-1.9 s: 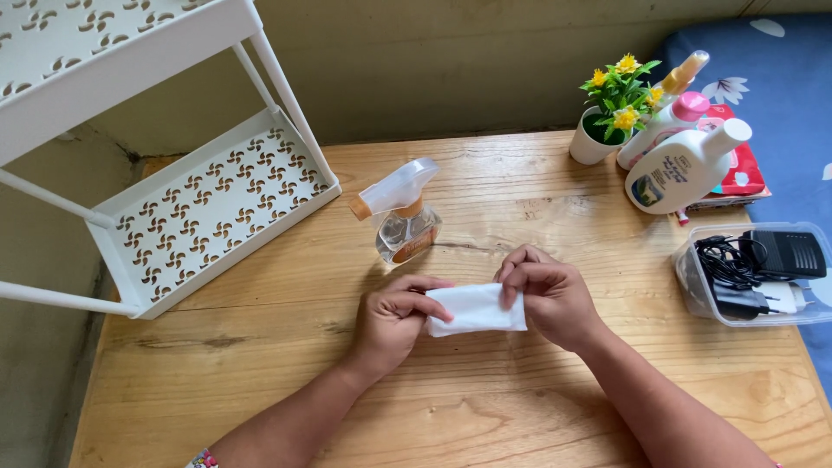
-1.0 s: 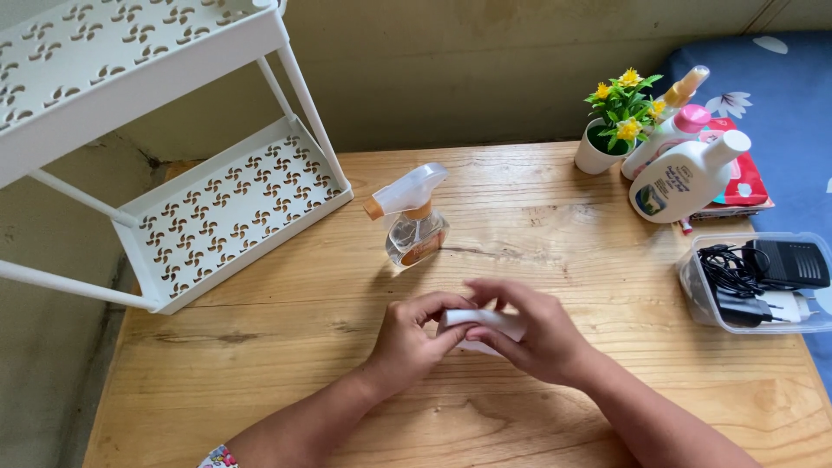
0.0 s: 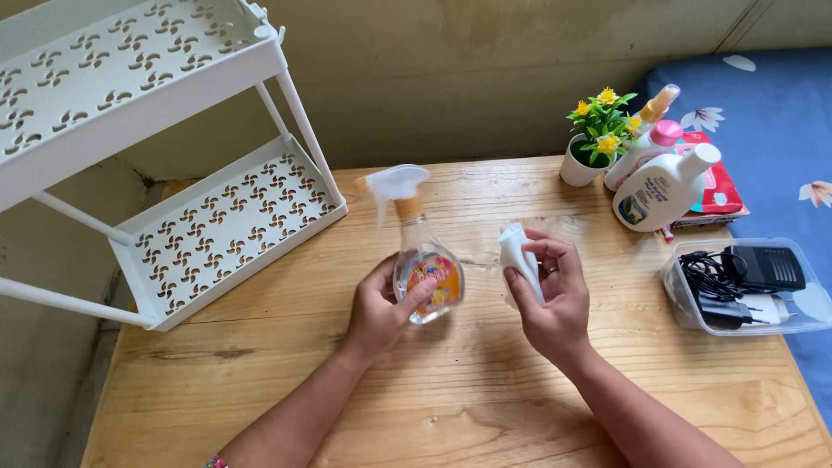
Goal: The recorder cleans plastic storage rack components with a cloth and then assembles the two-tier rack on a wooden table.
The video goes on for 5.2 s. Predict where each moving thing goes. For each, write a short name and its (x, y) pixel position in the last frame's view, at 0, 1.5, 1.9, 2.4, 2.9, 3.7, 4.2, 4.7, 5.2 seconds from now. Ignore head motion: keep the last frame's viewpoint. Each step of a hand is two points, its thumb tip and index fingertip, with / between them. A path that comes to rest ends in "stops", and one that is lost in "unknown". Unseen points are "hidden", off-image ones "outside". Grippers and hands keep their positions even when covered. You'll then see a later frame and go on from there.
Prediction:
white folded cloth: (517, 260) (427, 319) (434, 296) (440, 282) (436, 291) (399, 331) (416, 309) (450, 282) (406, 311)
clear spray bottle with orange label: (424, 264) (446, 291) (436, 299) (427, 296) (433, 315) (422, 292) (432, 302) (433, 307) (418, 274)
left hand: (431, 286)/(425, 260) (368, 302)/(441, 292) (368, 296)/(442, 291) (396, 284)/(431, 283) (394, 299)/(446, 299) (363, 270)/(448, 266) (404, 288)/(447, 287) (404, 282)/(447, 281) (373, 268)/(440, 273)
right hand: (508, 273)/(526, 250) (433, 366)/(412, 331) (452, 341)/(431, 300) (462, 321)/(441, 288) (458, 331)/(440, 292) (436, 365)/(401, 333) (449, 360)/(424, 316) (467, 313)/(451, 274) (443, 346)/(417, 315)

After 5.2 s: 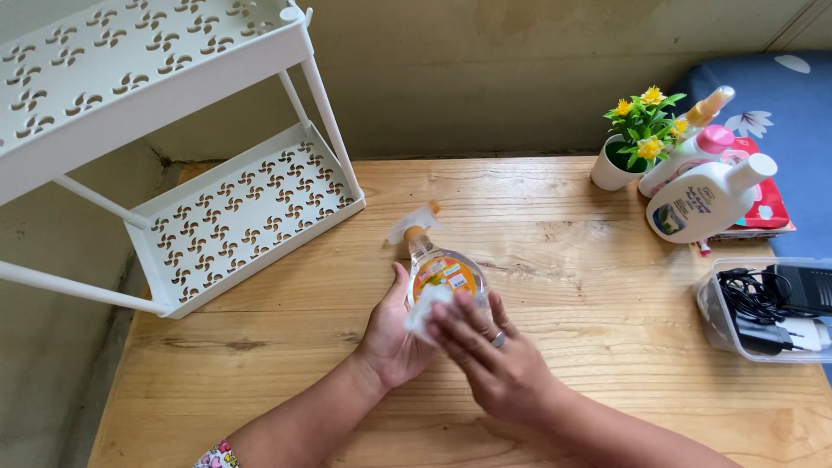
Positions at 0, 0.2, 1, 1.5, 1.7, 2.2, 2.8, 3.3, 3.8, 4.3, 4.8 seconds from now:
white folded cloth: (426, 312) (422, 322) (452, 297) (460, 290) (494, 279) (512, 254) (533, 254) (524, 255) (485, 291) (474, 292) (496, 297)
clear spray bottle with orange label: (439, 274) (439, 274) (434, 279) (459, 311) (469, 321) (481, 333) (483, 340) (484, 339) (478, 341) (473, 336) (493, 345)
left hand: (393, 264)/(461, 274) (389, 261)/(463, 278) (415, 278)/(444, 259) (473, 358)/(467, 282) (489, 360)/(469, 299) (499, 366)/(480, 311) (502, 371)/(484, 313) (503, 371)/(485, 312) (497, 366)/(488, 305) (493, 363)/(486, 306) (459, 352)/(493, 304)
right hand: (463, 351)/(438, 318) (463, 353)/(435, 325) (476, 332)/(460, 293) (471, 338)/(464, 290) (515, 311)/(504, 282) (530, 283)/(511, 251) (539, 283)/(520, 250) (529, 288)/(513, 254) (510, 329)/(482, 293) (501, 332)/(470, 296) (520, 332)/(499, 301)

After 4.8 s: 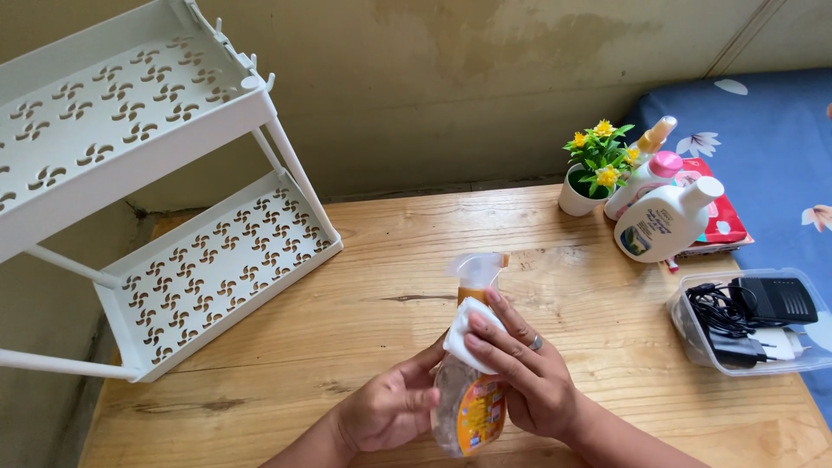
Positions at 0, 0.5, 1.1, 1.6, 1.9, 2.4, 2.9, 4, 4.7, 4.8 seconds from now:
white folded cloth: (468, 331) (464, 324) (493, 292) (492, 302) (480, 279) (498, 291) (489, 283) (490, 283) (439, 351) (444, 345)
clear spray bottle with orange label: (469, 380) (453, 362) (460, 366) (440, 355) (451, 365) (449, 364) (446, 356) (444, 357) (446, 346) (444, 354)
left hand: (435, 392)/(469, 336) (461, 426)/(455, 312) (493, 430)/(446, 340) (475, 403)/(424, 331) (485, 419)/(438, 337) (482, 416)/(434, 341) (483, 407)/(430, 334) stops
right hand: (494, 364)/(470, 336) (488, 353)/(466, 328) (508, 319)/(485, 286) (514, 326)/(489, 296) (497, 306)/(472, 273) (520, 322)/(494, 291) (514, 316)/(498, 278) (518, 307)/(495, 274) (483, 387)/(441, 353) (490, 378)/(446, 345)

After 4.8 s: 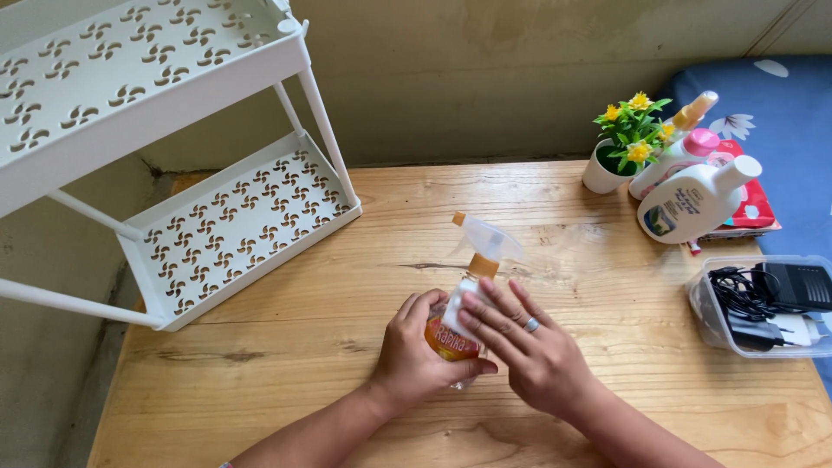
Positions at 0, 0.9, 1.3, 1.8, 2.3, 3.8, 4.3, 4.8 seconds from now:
white folded cloth: (460, 308) (436, 358) (451, 331) (462, 303) (429, 356) (484, 299) (484, 295) (479, 291)
clear spray bottle with orange label: (459, 319) (443, 306) (459, 315) (460, 323) (449, 300) (245, 218) (180, 198) (166, 197)
left hand: (491, 369)/(446, 295) (412, 285)/(449, 306) (429, 293)/(471, 309) (436, 291)/(474, 299) (419, 282)/(451, 302) (256, 230)/(223, 203) (202, 197)/(156, 188) (178, 197)/(132, 191)
right hand: (504, 343)/(463, 308) (479, 383)/(441, 363) (494, 361)/(460, 336) (497, 328)/(468, 305) (487, 378)/(439, 358) (511, 321)/(485, 299) (508, 319)/(485, 295) (506, 316)/(482, 290)

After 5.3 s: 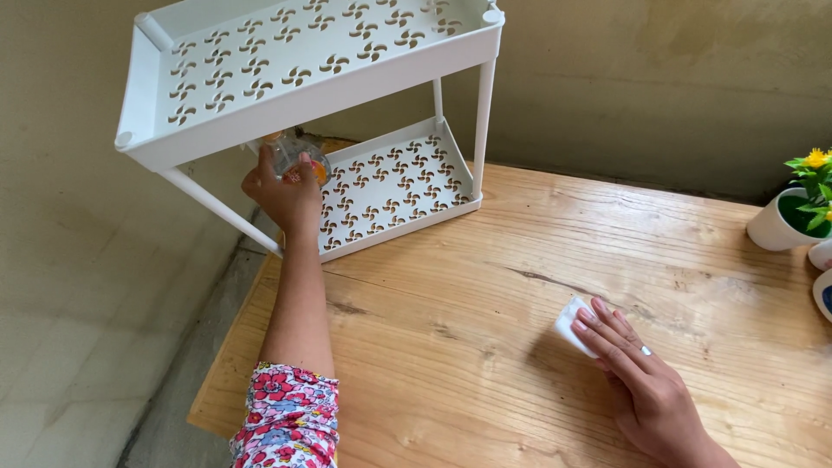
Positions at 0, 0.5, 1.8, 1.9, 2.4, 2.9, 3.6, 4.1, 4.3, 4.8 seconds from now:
white folded cloth: (575, 324) (586, 318) (592, 322) (596, 323) (665, 350) (665, 350) (665, 350) (665, 350) (644, 342) (606, 326)
white lotion bottle: (826, 294) (826, 294) (826, 294) (826, 294) (826, 294) outside outside (601, 321) (558, 329) (529, 305)
left hand: (305, 157)/(261, 149) (326, 172)/(251, 155) (377, 197)/(332, 172) (401, 217)/(367, 190) (475, 282)/(461, 245) (478, 285)/(467, 250) (490, 291)/(481, 253) (551, 350)/(542, 274) (551, 347)/(557, 301) (508, 304)/(527, 287)
right hand: (606, 363)/(577, 323) (615, 361)/(581, 313) (592, 356)/(579, 317) (588, 356)/(588, 315) (756, 318)/(794, 288) outside outside (630, 324)/(623, 290) (585, 324)/(574, 295) (611, 337)/(599, 314)

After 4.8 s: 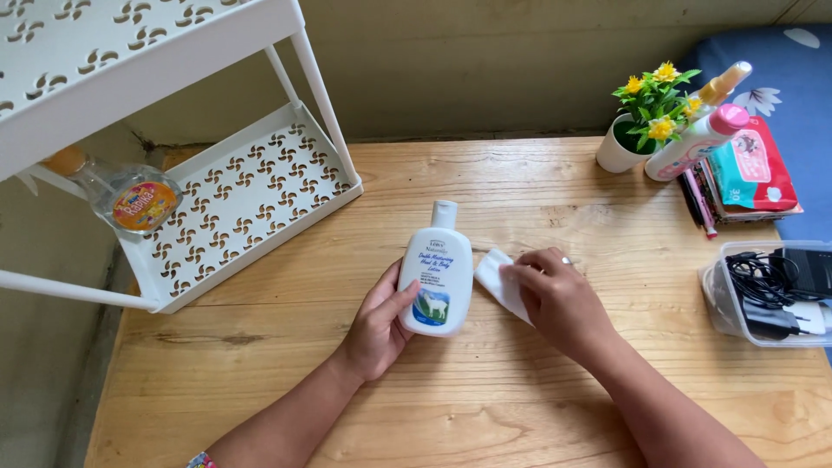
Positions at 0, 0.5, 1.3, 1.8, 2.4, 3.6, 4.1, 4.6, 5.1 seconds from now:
white folded cloth: (501, 281) (502, 245) (461, 254) (464, 254) (472, 248) (457, 286) (438, 306) (463, 259) (442, 284)
white lotion bottle: (435, 277) (442, 275) (452, 286) (453, 291) (460, 297) (441, 311) (427, 295) (441, 295) (437, 297)
left hand: (416, 281)/(433, 259) (410, 272)/(433, 248) (395, 276)/(447, 255) (399, 280)/(450, 258) (423, 297)/(454, 263) (410, 286)/(463, 302) (398, 271)/(449, 286) (396, 256)/(462, 270) (400, 258)/(461, 268)
right hand: (516, 286)/(503, 268) (513, 267)/(506, 242) (480, 294)/(461, 265) (475, 296)/(456, 266) (480, 293)/(465, 260) (473, 323)/(460, 290) (452, 349)/(442, 317) (473, 300)/(457, 267) (465, 319)/(444, 287)

